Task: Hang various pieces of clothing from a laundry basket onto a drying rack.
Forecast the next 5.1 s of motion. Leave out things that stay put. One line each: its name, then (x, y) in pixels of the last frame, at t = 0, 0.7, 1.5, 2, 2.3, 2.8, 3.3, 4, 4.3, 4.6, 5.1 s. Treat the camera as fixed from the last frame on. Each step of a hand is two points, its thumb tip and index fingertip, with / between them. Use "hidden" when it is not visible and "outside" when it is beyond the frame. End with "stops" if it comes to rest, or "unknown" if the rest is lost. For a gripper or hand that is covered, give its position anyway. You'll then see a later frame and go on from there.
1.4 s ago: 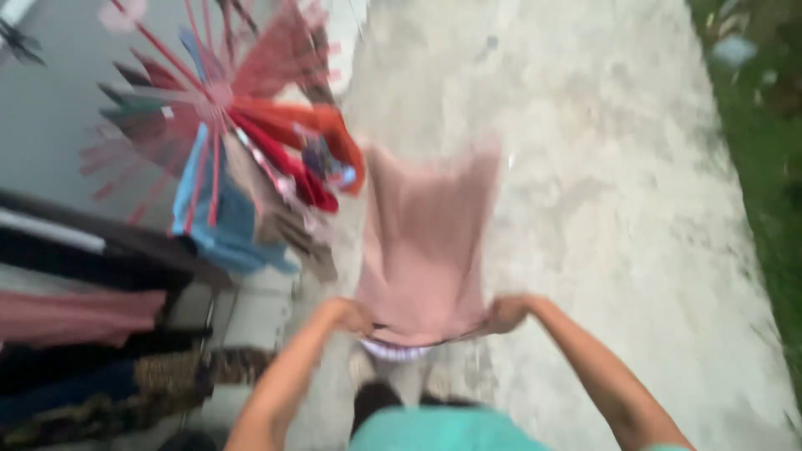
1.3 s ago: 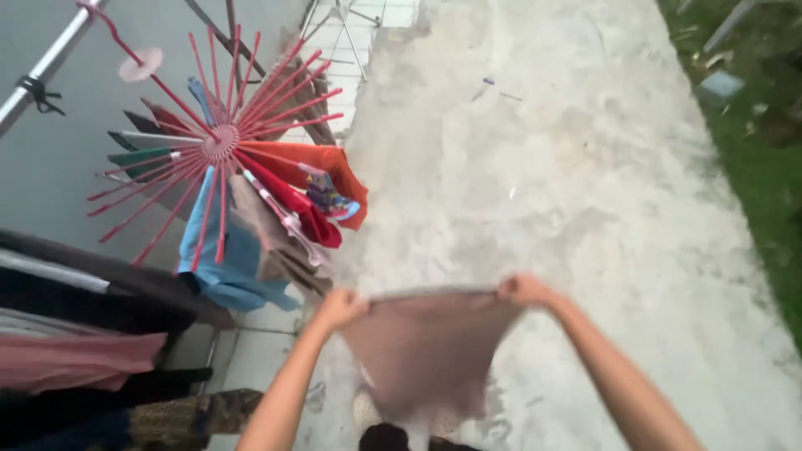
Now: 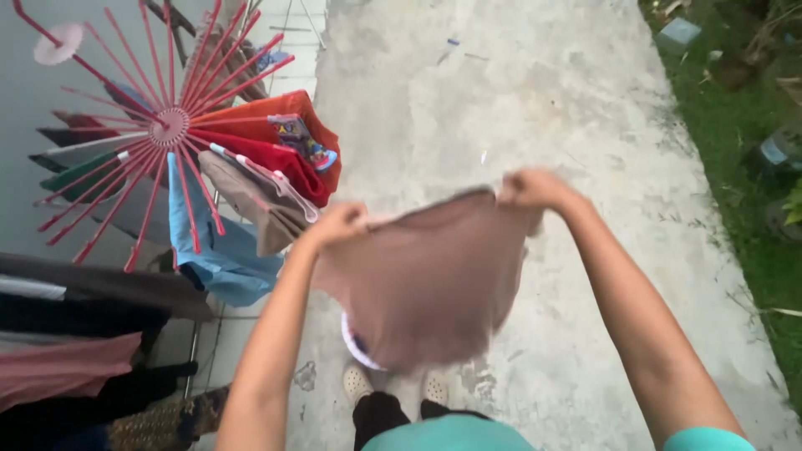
dusty pink long-sleeved shirt: (429, 278) (433, 291) (424, 262) (379, 331) (314, 383) (307, 445) (353, 430) (288, 391) (296, 381) (306, 355) (314, 306)
metal wire hanger: hidden hidden hidden hidden hidden outside outside outside (196, 429) (194, 442) (188, 426)
left hand: (366, 231)/(361, 222) (376, 244)/(369, 246) (374, 333)/(370, 324) (255, 433)/(261, 424) outside outside outside outside outside outside outside
right hand: (502, 201)/(508, 193) (502, 233)/(510, 233) (477, 305)/(473, 299) (319, 338)/(323, 342) (246, 448)/(254, 447) outside outside (167, 390)/(171, 404) (216, 365)/(225, 367) (213, 377)/(226, 375) (193, 378)/(208, 374)

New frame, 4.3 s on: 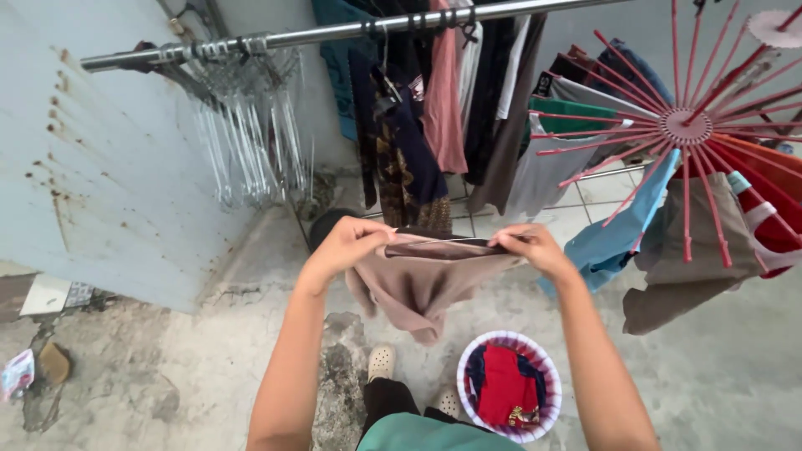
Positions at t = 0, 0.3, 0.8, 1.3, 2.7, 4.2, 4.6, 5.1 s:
dusty pink long-sleeved shirt: (426, 278) (446, 286) (491, 286) (515, 246) (394, 167) stops
metal wire hanger: (482, 242) (495, 251) (501, 243) (573, 223) (391, 98) stops
small red printed shirt: (506, 388) (506, 388) (506, 388) (506, 388) (506, 388) (506, 388) (508, 391) (555, 398)
left hand: (387, 238)/(393, 241) (395, 244)/(401, 235) (440, 240)/(445, 230) (585, 308)/(581, 278) (475, 231)/(473, 227) (463, 400)/(463, 400) (459, 407)/(459, 408) (511, 412)/(514, 412)
right hand: (501, 237)/(496, 243) (516, 247)/(512, 253) (517, 233)/(513, 240) (580, 216)/(571, 217) (490, 125)/(499, 95) (459, 431)/(459, 428) (462, 425)/(462, 423) (499, 414)/(508, 420)

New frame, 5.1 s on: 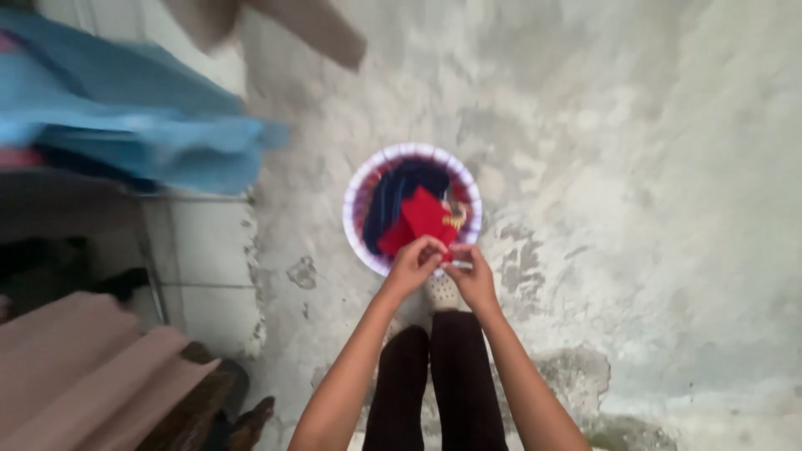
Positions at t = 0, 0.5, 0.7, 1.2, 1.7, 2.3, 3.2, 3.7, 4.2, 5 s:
small red printed shirt: (422, 225) outside outside outside outside outside outside (151, 381) (77, 267) (121, 240)
left hand: (442, 257)/(442, 252) outside/(372, 444) (348, 440)/(349, 415) outside outside outside (109, 447)/(113, 417) (14, 271)/(12, 249) outside (168, 346)/(158, 341)
right hand: (444, 265)/(453, 249) outside outside outside outside outside outside outside (87, 425)/(102, 355) (212, 331)/(196, 295)

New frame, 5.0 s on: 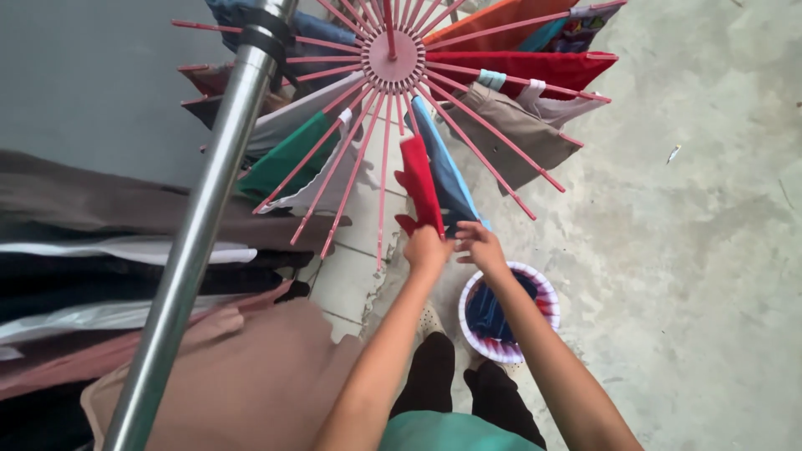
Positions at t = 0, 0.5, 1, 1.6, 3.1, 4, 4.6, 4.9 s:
small red printed shirt: (420, 188) (433, 209) (302, 143) stops
navy striped polo shirt: (494, 311) (494, 311) (494, 311) (494, 311) (583, 303) outside outside outside
pink round spoked drying hanger: (393, 59) (393, 59) (393, 59) (402, 90) (410, 20) stops
left hand: (453, 240)/(439, 239) (455, 229)/(445, 223) (565, 210)/(568, 182) (516, 204)/(517, 186) (589, 304)/(590, 297) outside/(624, 428) (504, 422)/(491, 429) (476, 402)/(467, 405)
right hand: (465, 243)/(459, 224) (498, 249)/(487, 246) (565, 315)/(558, 310) (578, 299)/(567, 295) (587, 326)/(600, 309) (656, 410)/(648, 402) outside outside

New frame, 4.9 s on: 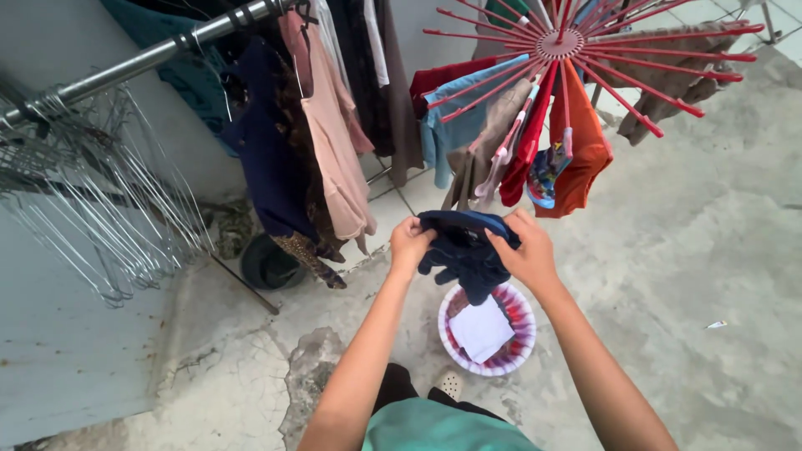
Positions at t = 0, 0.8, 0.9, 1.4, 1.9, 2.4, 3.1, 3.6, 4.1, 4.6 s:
navy striped polo shirt: (467, 254) (452, 270) (443, 270) (409, 221) (361, 362) (197, 440) outside (312, 444) outside (302, 387)
left hand: (435, 231)/(429, 227) (401, 234)/(407, 230) (402, 233)/(403, 222) (323, 223)/(312, 216) (297, 393)/(292, 394) outside outside outside outside (243, 413)/(228, 404)
right hand: (491, 232)/(499, 227) (484, 225)/(496, 225) (482, 228)/(492, 224) (460, 177)/(466, 155) (400, 311)/(393, 305) (217, 325)/(198, 320) (215, 428)/(211, 415) (348, 404)/(349, 393) (230, 425)/(229, 423) (283, 384)/(272, 381)

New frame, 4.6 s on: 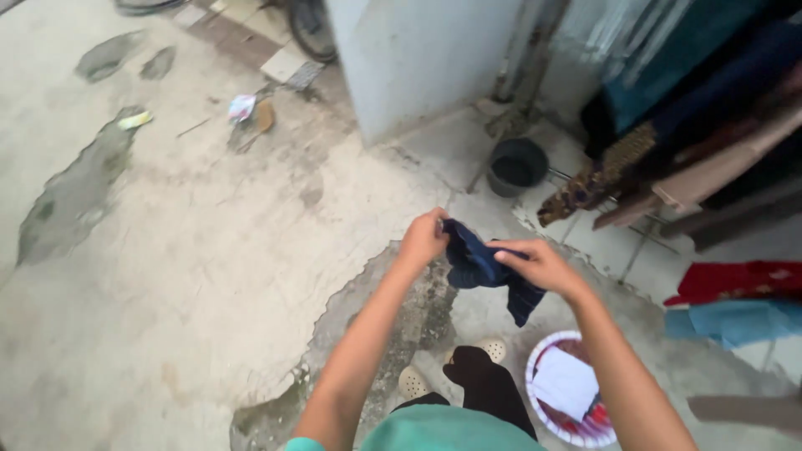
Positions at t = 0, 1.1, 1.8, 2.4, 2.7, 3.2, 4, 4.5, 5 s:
navy striped polo shirt: (489, 269) (441, 266) (459, 278) (446, 273) (439, 260) (446, 211) (476, 194) (459, 197) (453, 170)
left hand: (444, 235)/(445, 221) (415, 253)/(418, 249) (444, 271)/(437, 260) (421, 234)/(412, 219) (439, 215)/(455, 241) (455, 176)/(459, 177) (474, 182)/(473, 190) (446, 146)/(457, 143) (462, 138)/(465, 145)
right hand: (496, 254)/(487, 244) (488, 242)/(484, 237) (500, 244)/(488, 236) (464, 245)/(466, 233) (451, 233)/(453, 226) (480, 217)/(480, 194) (520, 167)/(523, 147) (490, 211)/(485, 217) (534, 178)/(530, 178)

